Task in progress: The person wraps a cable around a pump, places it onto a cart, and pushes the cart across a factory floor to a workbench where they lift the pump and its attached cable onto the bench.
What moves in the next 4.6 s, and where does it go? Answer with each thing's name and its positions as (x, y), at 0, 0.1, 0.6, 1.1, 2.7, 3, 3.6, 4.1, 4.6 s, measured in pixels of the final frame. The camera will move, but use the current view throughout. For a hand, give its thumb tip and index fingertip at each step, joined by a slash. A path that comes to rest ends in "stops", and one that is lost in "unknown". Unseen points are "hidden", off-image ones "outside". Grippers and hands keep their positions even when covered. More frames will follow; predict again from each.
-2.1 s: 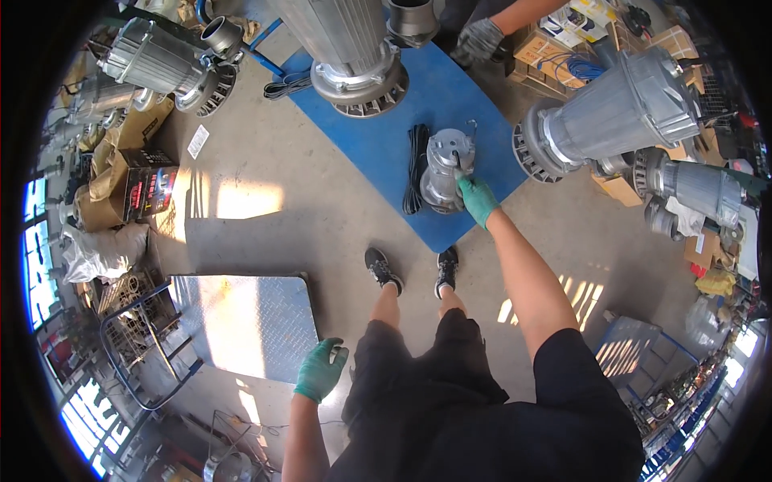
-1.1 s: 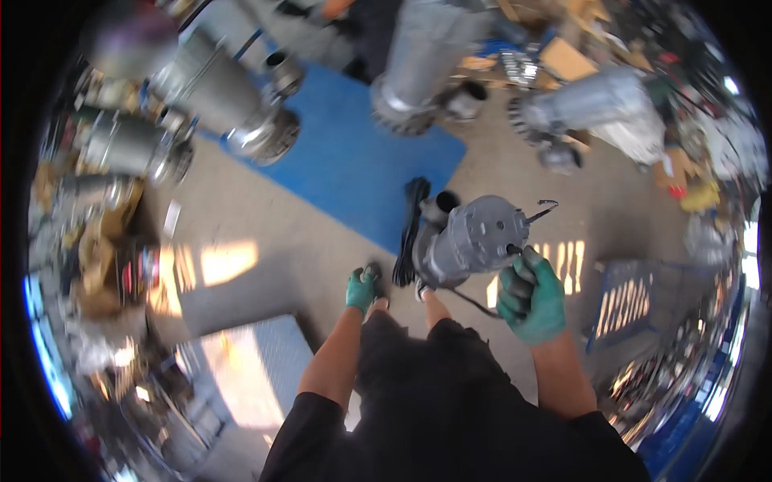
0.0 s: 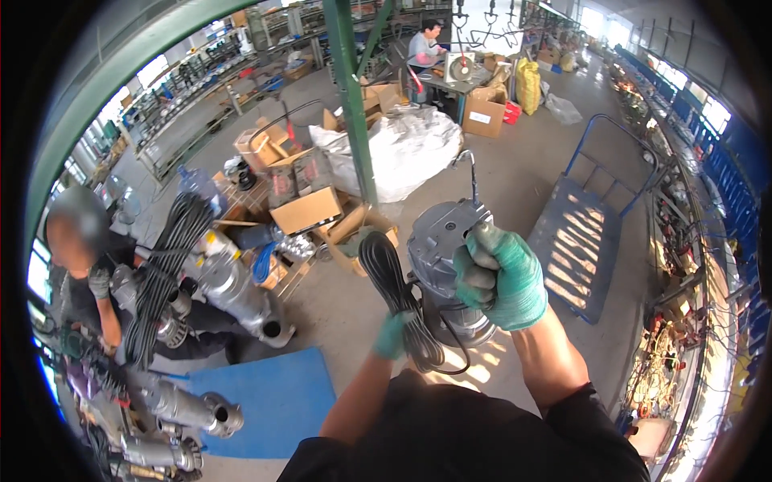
small grey submersible pump: (449, 265) (451, 223) (441, 129) (431, 124) (396, 155) (401, 153) (403, 150) (375, 205) (375, 205)
coiled black power cable: (399, 301) (411, 282) (414, 233) (414, 236) (383, 245) (384, 227) (330, 249) (370, 337) (440, 384)
left hand: (411, 314)/(416, 294) (415, 283)/(424, 273) (415, 212)/(424, 213) (414, 211)/(422, 208) (398, 223)/(389, 230) (377, 199)/(379, 200) (357, 212)/(352, 214) (440, 263)/(403, 260) (501, 306)/(473, 317)
right hand: (490, 218)/(501, 266) (496, 184)/(505, 225) (472, 109)/(480, 127) (440, 104)/(452, 118) (408, 119)/(421, 131) (418, 121)/(427, 136) (427, 128)/(439, 146) (424, 182)/(432, 192) (488, 278)/(492, 291)

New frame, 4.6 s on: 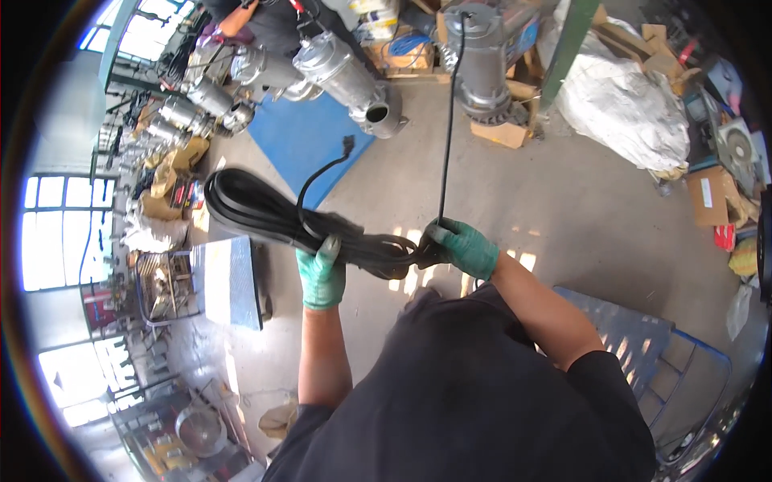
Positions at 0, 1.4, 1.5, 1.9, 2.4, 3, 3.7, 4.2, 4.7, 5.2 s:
coiled black power cable: (316, 229) (491, 262) (493, 258) (497, 254) (477, 265) (473, 258) (490, 232) (488, 211) (493, 182) (504, 169)
left hand: (336, 239)/(331, 217) (442, 303)/(446, 288) (447, 296)/(449, 283) (433, 293)/(422, 267) (432, 294)/(435, 287) (442, 268)/(441, 233) (421, 205)/(423, 178) (410, 163)/(432, 171) (410, 175)/(401, 121) (393, 121)/(407, 126)
right hand: (431, 230)/(423, 241) (439, 297)/(442, 266) (441, 310)/(444, 265) (469, 307)/(443, 269) (473, 301)/(461, 262) (495, 264)/(493, 266) (496, 228)/(485, 213) (482, 191)/(469, 156) (482, 154)/(485, 150) (479, 131)/(469, 110)

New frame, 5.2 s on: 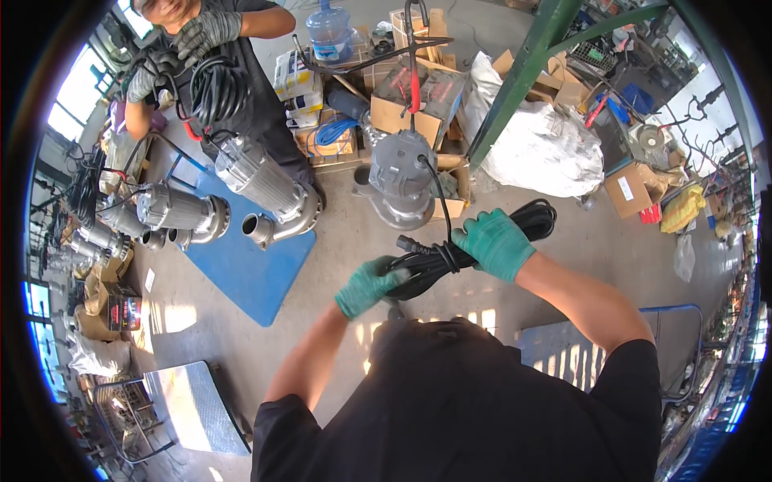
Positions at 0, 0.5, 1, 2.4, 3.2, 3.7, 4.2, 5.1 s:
coiled black power cable: (458, 251) (470, 270) (473, 228) (370, 59) (320, 86) (353, 82) (353, 82) hidden
left hand: (400, 265)/(400, 258) (313, 98)/(316, 88) (329, 112)/(331, 98) (374, 117)/(370, 112) (330, 327)/(331, 323) (365, 379)/(365, 379) (357, 433)/(360, 430) outside
right hand: (478, 256)/(467, 238) (483, 273)/(476, 258) (496, 217)/(481, 203) (422, 58)/(378, 24) (348, 98)/(309, 48) (481, 287)/(485, 291) (475, 308)/(473, 306) (306, 339)/(309, 337)

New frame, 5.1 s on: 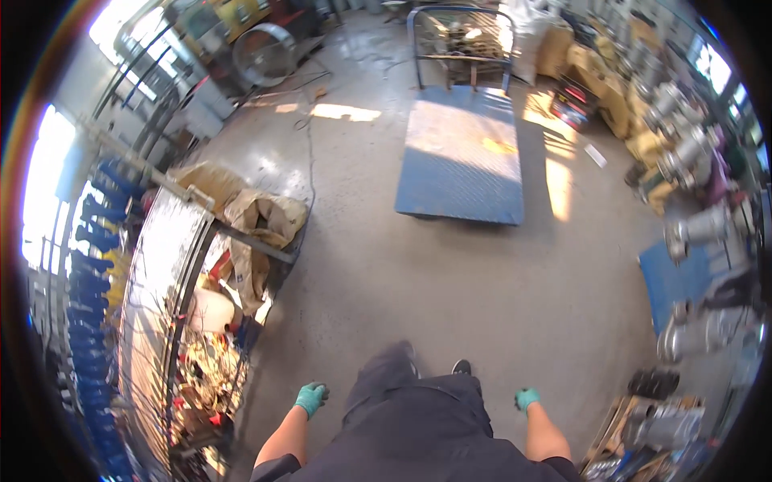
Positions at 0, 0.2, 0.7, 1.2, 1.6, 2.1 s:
left hand: (323, 386)/(327, 385) (330, 400)/(334, 399) (275, 253)/(280, 253) (275, 229)/(277, 233) (244, 152)/(246, 157) (208, 70)/(208, 69)
right hand: (515, 394)/(513, 392) (527, 292)/(525, 291) (434, 221)/(435, 224) (353, 121)/(355, 124) (311, 96)/(313, 99) (285, 84)/(286, 88)

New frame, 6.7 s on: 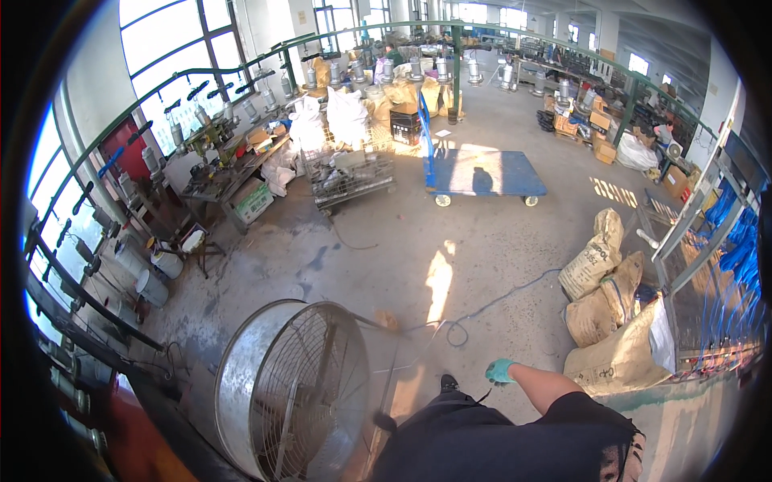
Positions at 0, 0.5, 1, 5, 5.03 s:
blue platform cart with rust patch: (485, 174) (485, 174) (485, 174) (523, 133) (525, 134)
right hand: (485, 376)/(485, 377) (489, 374)/(490, 376) (485, 373)/(484, 374) (550, 182)/(550, 183) (556, 183)/(556, 184)

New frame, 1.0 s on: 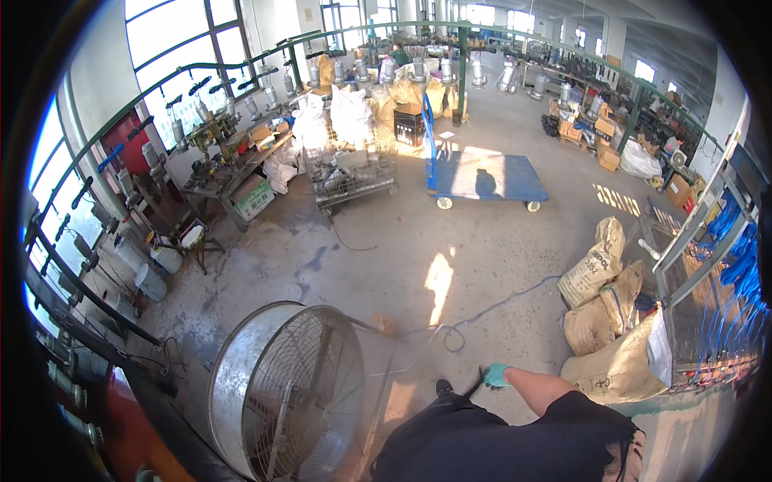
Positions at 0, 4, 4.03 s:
blue platform cart with rust patch: (487, 177) (528, 138) (530, 139)
left hand: (159, 479)/(152, 471) (482, 149)/(483, 146) (485, 151)/(485, 150)
right hand: (481, 381)/(481, 383) (554, 190)/(554, 191) (560, 191)/(560, 192)

